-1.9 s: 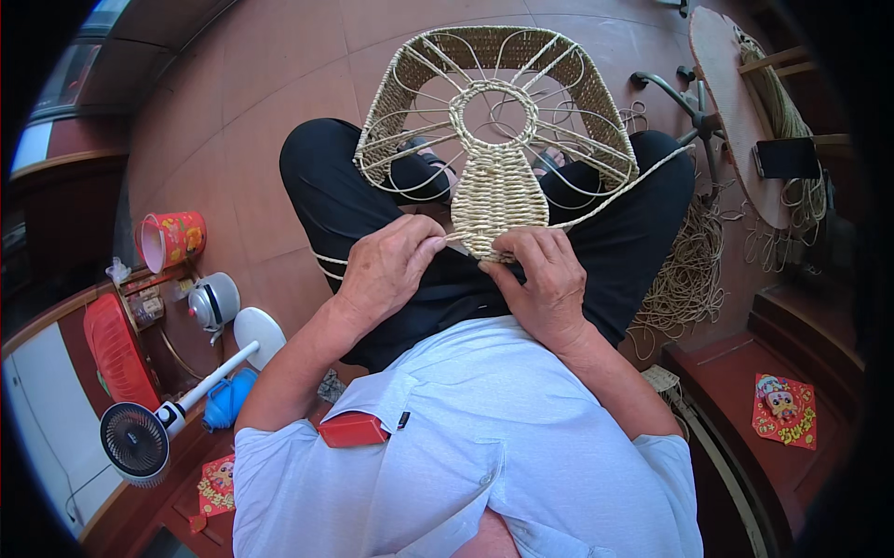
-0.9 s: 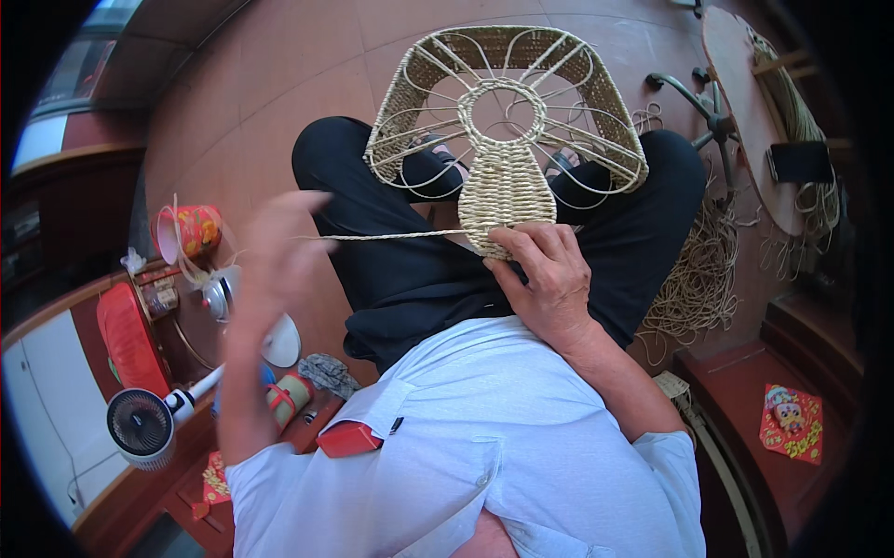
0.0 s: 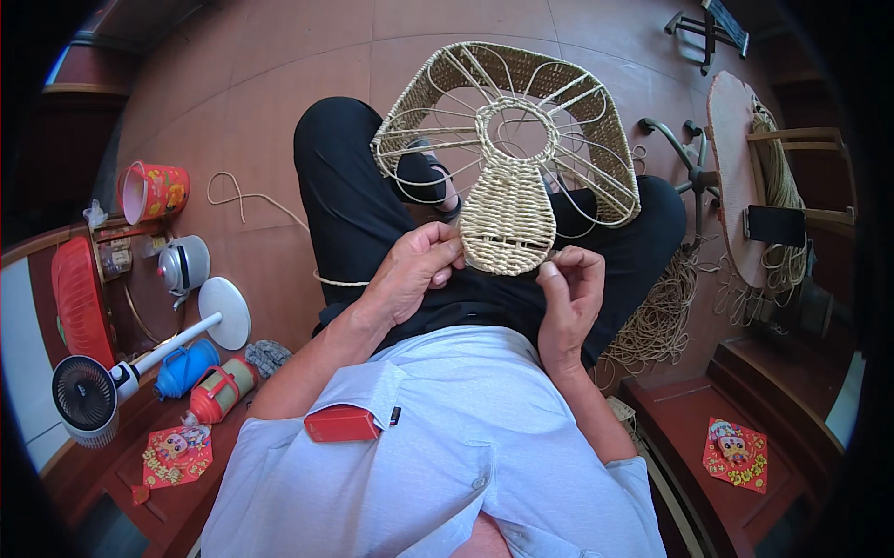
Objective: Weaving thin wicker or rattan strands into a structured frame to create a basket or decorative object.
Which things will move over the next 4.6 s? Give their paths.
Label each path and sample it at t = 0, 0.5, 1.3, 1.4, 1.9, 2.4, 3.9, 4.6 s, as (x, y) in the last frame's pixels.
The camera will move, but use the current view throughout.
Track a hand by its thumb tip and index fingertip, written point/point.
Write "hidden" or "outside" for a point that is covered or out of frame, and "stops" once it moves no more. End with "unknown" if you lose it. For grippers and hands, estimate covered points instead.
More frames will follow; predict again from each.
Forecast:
long wicker strand: (332, 282) (344, 287) (339, 289) (337, 290) (451, 286) (446, 282) (287, 232) (285, 219)
left hand: (462, 241)/(465, 245) (469, 249)/(470, 255) (457, 236)/(459, 227) (457, 237)/(459, 228) (463, 239)/(462, 230) (465, 239)/(459, 230) (463, 238)/(466, 228) (456, 232)/(455, 219)
right hand: (539, 269)/(555, 257) (472, 257)/(470, 245) (498, 243)/(482, 224) (497, 244)/(481, 224) (495, 252)/(479, 231) (489, 249)/(474, 227) (497, 238)/(479, 222) (496, 244)/(483, 225)

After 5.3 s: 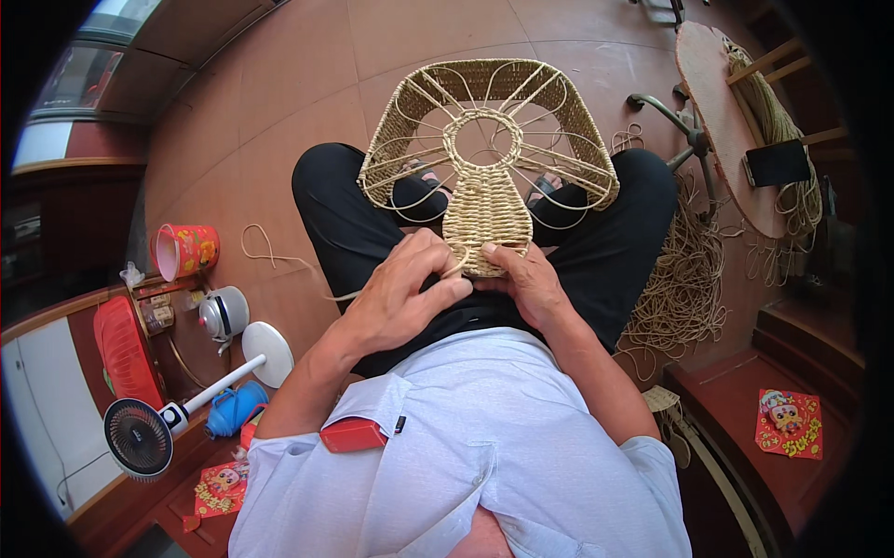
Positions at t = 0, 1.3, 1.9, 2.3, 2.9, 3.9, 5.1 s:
long wicker strand: (345, 296) (414, 257) (424, 245) (340, 248) (400, 256) (392, 253) (343, 262)
left hand: (454, 283)/(446, 277) (404, 237)/(401, 234) (411, 244)/(406, 240) (432, 248)/(430, 236) (381, 237)/(378, 236) (374, 239)/(369, 245) (455, 256)/(463, 243)
right hand: (488, 245)/(475, 236) (492, 248)/(473, 227) (493, 247)/(478, 232) (495, 247)/(479, 234) (501, 251)/(493, 223) (497, 249)/(488, 228) (483, 246)/(480, 223)

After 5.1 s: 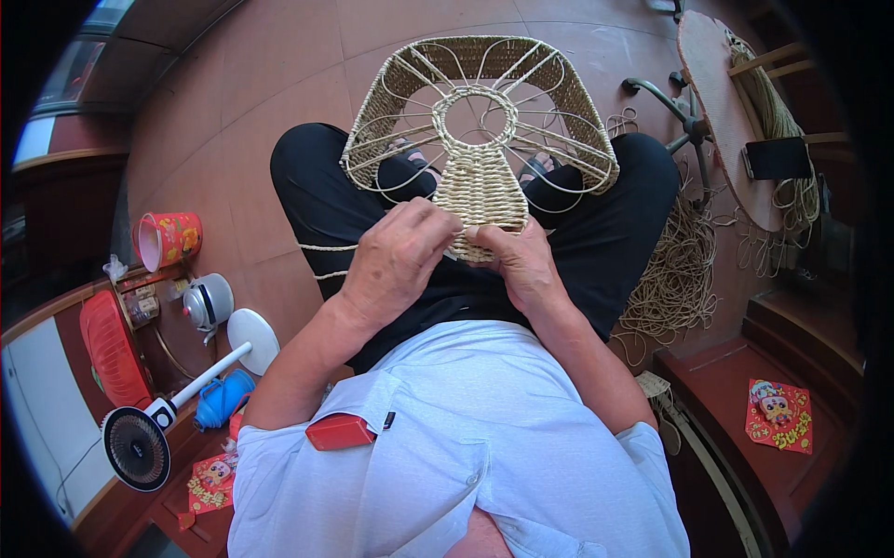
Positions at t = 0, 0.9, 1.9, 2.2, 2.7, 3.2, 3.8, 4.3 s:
long wicker strand: (326, 248) (338, 246) (361, 242) (362, 240) (361, 239) (641, 278) (565, 241) (626, 273)
left hand: (445, 240)/(453, 226) (460, 234)/(466, 221) (495, 233)/(502, 223) (485, 240)/(501, 226) (486, 245)/(502, 230) (489, 243)/(505, 218) (492, 243)/(502, 197) (492, 242)/(500, 197)
right hand: (474, 230)/(471, 206) (484, 243)/(488, 209) (484, 248)/(492, 206) (494, 252)/(497, 212) (504, 236)/(495, 228) (796, 327)/(796, 319) (596, 243)/(600, 219) (702, 263)/(702, 241)

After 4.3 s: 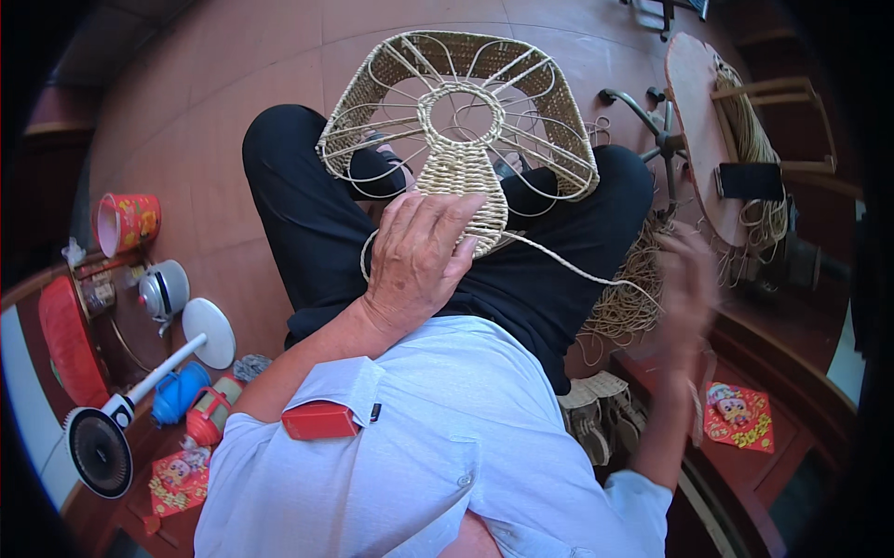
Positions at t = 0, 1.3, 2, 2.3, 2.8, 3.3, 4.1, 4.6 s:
long wicker strand: (594, 278) (570, 246) (554, 221) (564, 227) (567, 228) (565, 233) (563, 237) (571, 216)
left hand: (468, 242)/(482, 197) (459, 250)/(461, 220) (517, 233)/(510, 226) (478, 221)/(467, 218) (461, 228)/(456, 217) (467, 228)/(466, 225) (469, 232)/(471, 231) (469, 210)/(468, 208)
right hand: (669, 272)/(671, 252) (515, 239)/(513, 234) (570, 234)/(578, 223) (524, 257)/(533, 240) (489, 227)/(495, 205) (483, 224)/(492, 197) (487, 225)/(490, 196) (491, 229)/(483, 197)

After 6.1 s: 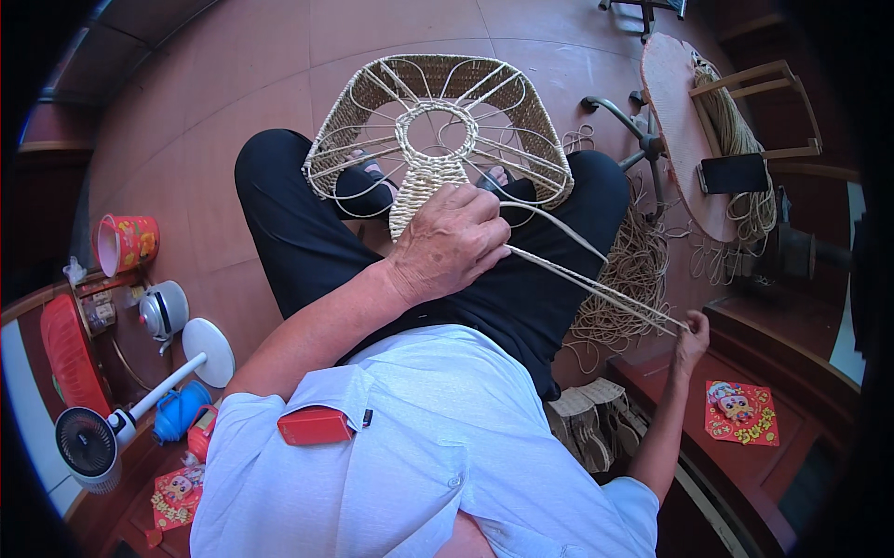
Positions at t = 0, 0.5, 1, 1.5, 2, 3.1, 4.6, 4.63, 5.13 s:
long wicker strand: (601, 290) (634, 311) (528, 264) (530, 253) (525, 260) (545, 253) stops
left hand: (505, 252)/(499, 237) (498, 233)/(492, 224) (452, 233)/(443, 230) (444, 240)/(439, 235) (444, 249)/(446, 240) (406, 240)/(409, 231) (433, 237)/(429, 231) (433, 238)/(429, 233) (432, 247)/(433, 239)
right hand: (683, 322)/(689, 313) (751, 397)/(758, 395) (565, 318)/(557, 309) (470, 236)/(474, 217) (468, 239)/(469, 214) (464, 243)/(450, 233) (459, 245)/(455, 245) stops

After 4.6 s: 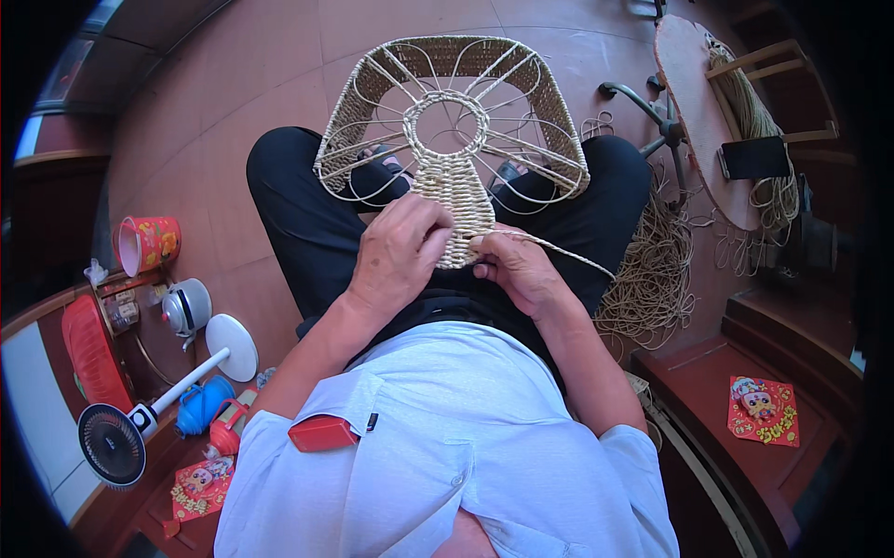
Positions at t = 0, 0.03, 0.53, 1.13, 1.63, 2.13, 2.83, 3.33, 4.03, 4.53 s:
long wicker strand: (562, 250) (562, 250) (559, 247) (555, 241) (380, 213) (264, 273) (371, 267) (353, 271) (472, 276) (466, 280)
left hand: (446, 231)/(441, 225) (446, 232)/(442, 227) (446, 241)/(447, 233) (416, 241)/(411, 229) (330, 196)/(332, 193) (77, 305)/(88, 301) (350, 217)/(361, 218) (435, 283)/(442, 295) (436, 267)/(420, 226) (437, 269)/(427, 234)
right hand: (473, 239)/(469, 238) (474, 239)/(470, 237) (476, 238)/(474, 235) (474, 239)/(471, 218) (473, 242)/(477, 213) (472, 241)/(476, 213) (475, 239)/(486, 211) (473, 268)/(454, 246) (505, 212)/(502, 201) (484, 232)/(483, 220)

